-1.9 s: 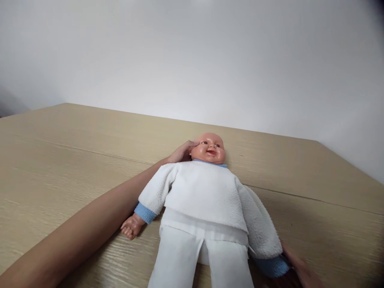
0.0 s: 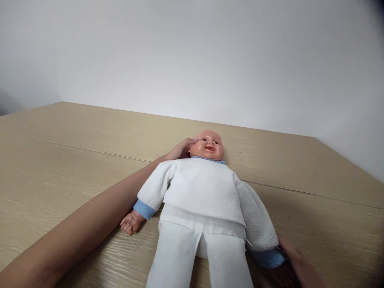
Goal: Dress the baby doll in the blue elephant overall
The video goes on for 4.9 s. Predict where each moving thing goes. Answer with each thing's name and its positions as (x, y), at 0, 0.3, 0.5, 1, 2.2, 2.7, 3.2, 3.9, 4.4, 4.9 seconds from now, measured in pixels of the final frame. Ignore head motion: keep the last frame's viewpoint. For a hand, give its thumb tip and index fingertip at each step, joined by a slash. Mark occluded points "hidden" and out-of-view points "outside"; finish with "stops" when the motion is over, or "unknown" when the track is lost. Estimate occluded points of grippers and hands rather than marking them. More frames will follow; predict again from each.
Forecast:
left hand: (199, 139)/(209, 146) (199, 140)/(208, 147) (199, 139)/(208, 147) (187, 138)/(194, 140) unknown

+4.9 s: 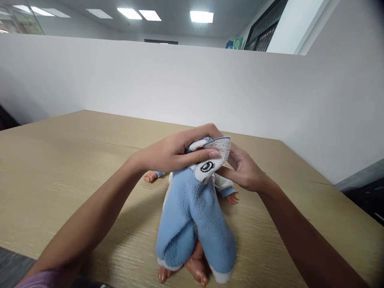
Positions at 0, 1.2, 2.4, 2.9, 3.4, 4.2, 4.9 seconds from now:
blue elephant overall: (197, 200) (199, 201) (209, 191) (209, 194) (207, 185) (209, 177) (211, 181)
left hand: (218, 157)/(223, 150) (204, 158)/(202, 156) (201, 167)/(204, 162) (184, 188)/(177, 177) (174, 197)/(185, 177) (181, 176)/(174, 177) (205, 201)/(207, 172)
right hand: (211, 169)/(205, 142) (231, 175)/(219, 171) (216, 181)/(206, 161) (215, 185)/(200, 162) (218, 193)/(199, 162) (218, 188)/(198, 172) (206, 180)/(205, 172)

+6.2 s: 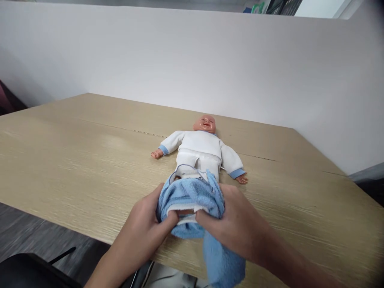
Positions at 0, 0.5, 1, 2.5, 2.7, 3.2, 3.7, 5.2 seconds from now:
blue elephant overall: (199, 206) (189, 218) (189, 215) (214, 203) (216, 203) (214, 203) (220, 201) (212, 201)
left hand: (178, 205)/(181, 192) (176, 220)/(175, 219) (172, 216)/(172, 200) (208, 187)/(204, 177) (216, 189)/(226, 179) (210, 205)/(213, 197) (208, 211)/(214, 207) (218, 195)/(230, 191)
right hand: (198, 210)/(203, 212) (186, 219)/(193, 222) (194, 219)/(190, 209) (223, 170)/(215, 170) (226, 169)/(220, 170) (234, 187)/(221, 180) (241, 189)/(230, 188) (236, 204)/(212, 186)

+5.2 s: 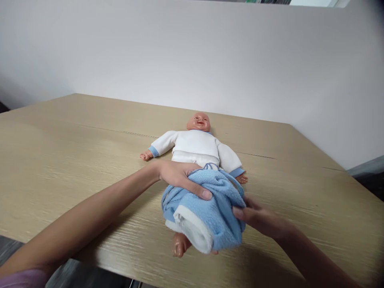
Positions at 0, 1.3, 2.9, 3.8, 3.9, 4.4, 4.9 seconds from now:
blue elephant overall: (207, 208) (205, 196) (205, 231) (213, 212) (212, 209) (208, 208) (198, 203)
left hand: (212, 203)/(226, 196) (190, 220)/(231, 193) (198, 237)/(205, 209) (201, 231)/(214, 194) (202, 225)/(213, 194) (195, 224)/(204, 198) (176, 194)/(178, 183)
right hand: (233, 212)/(207, 190) (237, 231)/(223, 220) (220, 255)/(220, 233) (225, 228)/(231, 209) (228, 221)/(234, 202) (228, 219)/(223, 204) (234, 197)/(226, 189)

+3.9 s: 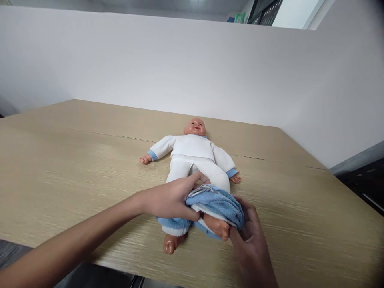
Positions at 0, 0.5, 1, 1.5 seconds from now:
blue elephant overall: (209, 206) (205, 206) (196, 201) (195, 197)
left hand: (200, 220)/(209, 192) (193, 220)/(201, 197) (176, 193)/(177, 184) (175, 182)/(175, 182)
right hand: (223, 217)/(229, 200) (223, 215)/(218, 202) (227, 194)/(221, 188) (217, 179)/(212, 177)

